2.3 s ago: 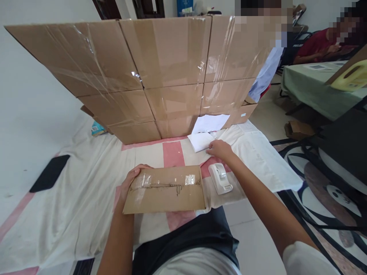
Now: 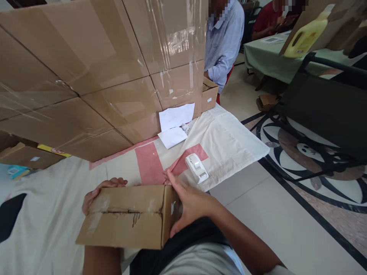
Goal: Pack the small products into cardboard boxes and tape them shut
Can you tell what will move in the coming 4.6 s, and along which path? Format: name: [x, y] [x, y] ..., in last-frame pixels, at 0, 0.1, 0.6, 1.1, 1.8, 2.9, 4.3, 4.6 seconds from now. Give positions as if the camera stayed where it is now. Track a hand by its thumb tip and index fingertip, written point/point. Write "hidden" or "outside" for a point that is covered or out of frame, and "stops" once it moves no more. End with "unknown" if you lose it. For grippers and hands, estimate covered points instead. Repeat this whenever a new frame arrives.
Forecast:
taped cardboard box with white label: [129, 216] [128, 219] [184, 182] [232, 120] [213, 104] hidden [214, 101] [214, 101]
cardboard box with torn flaps: hidden hidden [30, 153] [30, 153] [30, 153] [22, 140] [125, 191] [131, 209]
teal product packet: [14, 171] [14, 171] [14, 171] [14, 171] [14, 171] outside outside outside
left hand: [95, 189]/[112, 188] [97, 189]/[111, 189] [96, 188]/[111, 184] [103, 184]/[115, 181] [108, 182]/[121, 181] [29, 165]/[11, 162] outside/[98, 257] outside
right hand: [174, 244]/[169, 171] [172, 252]/[165, 176] [220, 220]/[240, 165] [226, 135]/[257, 117] [214, 118]/[227, 93] [32, 154]/[40, 146] [145, 193]/[149, 188] [146, 195]/[144, 192]

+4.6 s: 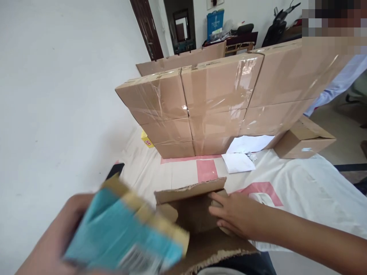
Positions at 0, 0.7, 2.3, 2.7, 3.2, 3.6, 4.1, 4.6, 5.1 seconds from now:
cardboard box with torn flaps: [201, 225] [199, 207] [195, 211] [195, 216] [187, 212] stops
teal product packet: [129, 233] [204, 204] hidden hidden hidden hidden hidden hidden hidden
strip of clear tape: hidden hidden hidden hidden hidden hidden hidden [284, 229] [286, 240]
left hand: [129, 240]/[129, 200] [209, 222]/[206, 191] [188, 233]/[190, 218] [189, 237]/[194, 220] [288, 265]/[297, 238] [282, 233]/[274, 198] [280, 232]/[269, 197] stops
right hand: [218, 221]/[216, 216] [223, 210]/[217, 201] [226, 215]/[225, 188] [238, 219]/[242, 200] [287, 220]/[283, 218] [277, 211]/[280, 221] [274, 214]/[276, 227] [287, 227]/[312, 251] [285, 238]/[312, 269]

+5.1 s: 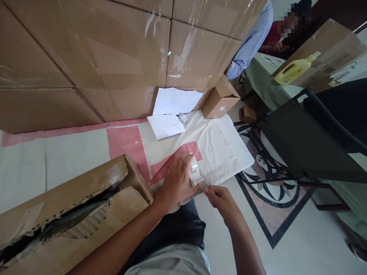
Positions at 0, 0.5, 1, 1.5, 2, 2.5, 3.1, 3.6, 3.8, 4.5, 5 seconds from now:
cardboard box with torn flaps: [75, 220] [75, 220] [75, 220] [75, 220] [75, 220] [75, 220] [63, 226] [57, 225] [66, 226] [65, 219] [63, 219]
strip of clear tape: [203, 187] [199, 185] [201, 188] [202, 202] [162, 273] outside [42, 232] [40, 229] [47, 231] [48, 217] [51, 209]
left hand: [199, 181]/[195, 156] [198, 180]/[195, 156] [199, 181]/[196, 157] [201, 183]/[196, 157] outside/[170, 251] outside [10, 273]/[15, 261] outside [20, 274]/[9, 244] [59, 230]/[30, 205] [59, 218]/[42, 193]
right hand: [203, 187]/[216, 200] [199, 184]/[209, 197] [199, 184]/[209, 198] [201, 206]/[212, 219] [168, 273]/outside [145, 253]/[158, 260] [51, 239]/[53, 192] [63, 230]/[63, 189] [64, 231]/[65, 189] [65, 230]/[64, 192] [64, 228]/[67, 189]

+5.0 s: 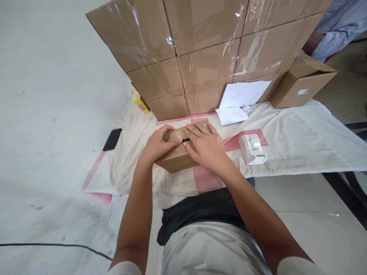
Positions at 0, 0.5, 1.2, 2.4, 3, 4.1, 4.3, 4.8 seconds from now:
cardboard box with torn flaps: [180, 146] [180, 148] [177, 132] stops
crumpled white label sheet: [244, 94] [244, 94] [238, 98] [247, 120] hidden [262, 101] stops
strip of clear tape: [179, 138] [179, 138] [180, 127] stops
left hand: [182, 140]/[176, 133] [180, 130]/[173, 134] [220, 142]/[222, 144] [223, 142]/[219, 137] [227, 141]/[226, 135] [226, 122]/[222, 128] [221, 121]/[218, 128] [220, 121]/[217, 127]
right hand: [185, 141]/[184, 131] [183, 145]/[181, 135] [237, 115]/[238, 116] [265, 100]/[252, 103] unknown

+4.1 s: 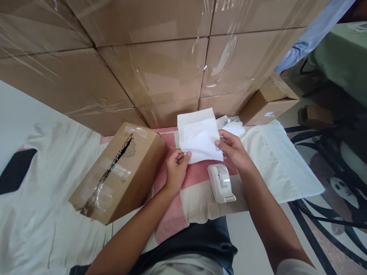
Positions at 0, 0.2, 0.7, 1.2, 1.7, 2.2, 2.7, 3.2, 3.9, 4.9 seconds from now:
flat white label backing sheet: [200, 137] [196, 144] [196, 144] [198, 144] [200, 144] [195, 144] stops
small sticker label: [217, 147] [212, 150] [213, 144] [212, 139] [214, 137] [225, 134] [204, 155] [201, 156] [199, 158] [199, 163]
left hand: [192, 153]/[188, 157] [185, 150]/[183, 156] [184, 149]/[182, 154] [186, 151]/[182, 156] [185, 151]/[183, 154] [186, 153]/[177, 148] [203, 154]/[202, 157] [198, 158]/[201, 158] [195, 157]/[196, 159] [195, 162]/[195, 165]
right hand: [213, 142]/[213, 142] [206, 153]/[204, 150] [209, 146]/[210, 152] [211, 142]/[217, 151] [214, 138]/[216, 144] [225, 133]/[223, 139] [202, 159]/[207, 159] [201, 161]/[202, 160] [199, 161]/[198, 164] [197, 166]/[204, 170]

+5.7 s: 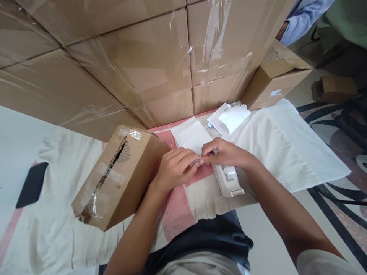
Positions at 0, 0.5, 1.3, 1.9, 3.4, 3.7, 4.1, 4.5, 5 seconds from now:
cardboard box with torn flaps: [119, 176] [119, 176] [119, 176] [119, 176] [136, 189] [136, 189] [145, 196] [136, 214] [136, 214]
small sticker label: [201, 160] [202, 162] [201, 162] [191, 179] [177, 169] [179, 169] [187, 175] [196, 226] [192, 231]
left hand: [198, 162]/[198, 162] [198, 162]/[198, 163] [199, 161]/[198, 166] [181, 184]/[186, 186] [127, 215]/[133, 198] [127, 215]/[134, 197] [136, 222]/[146, 210] [186, 226]/[194, 222] [176, 227]/[178, 226]
right hand: [198, 164]/[206, 166] [198, 165]/[209, 168] [199, 167]/[206, 167] [197, 181]/[200, 189] [181, 172]/[175, 174] [181, 170]/[178, 168] [187, 177]/[188, 175] [198, 225]/[198, 229] [202, 228]/[200, 238]

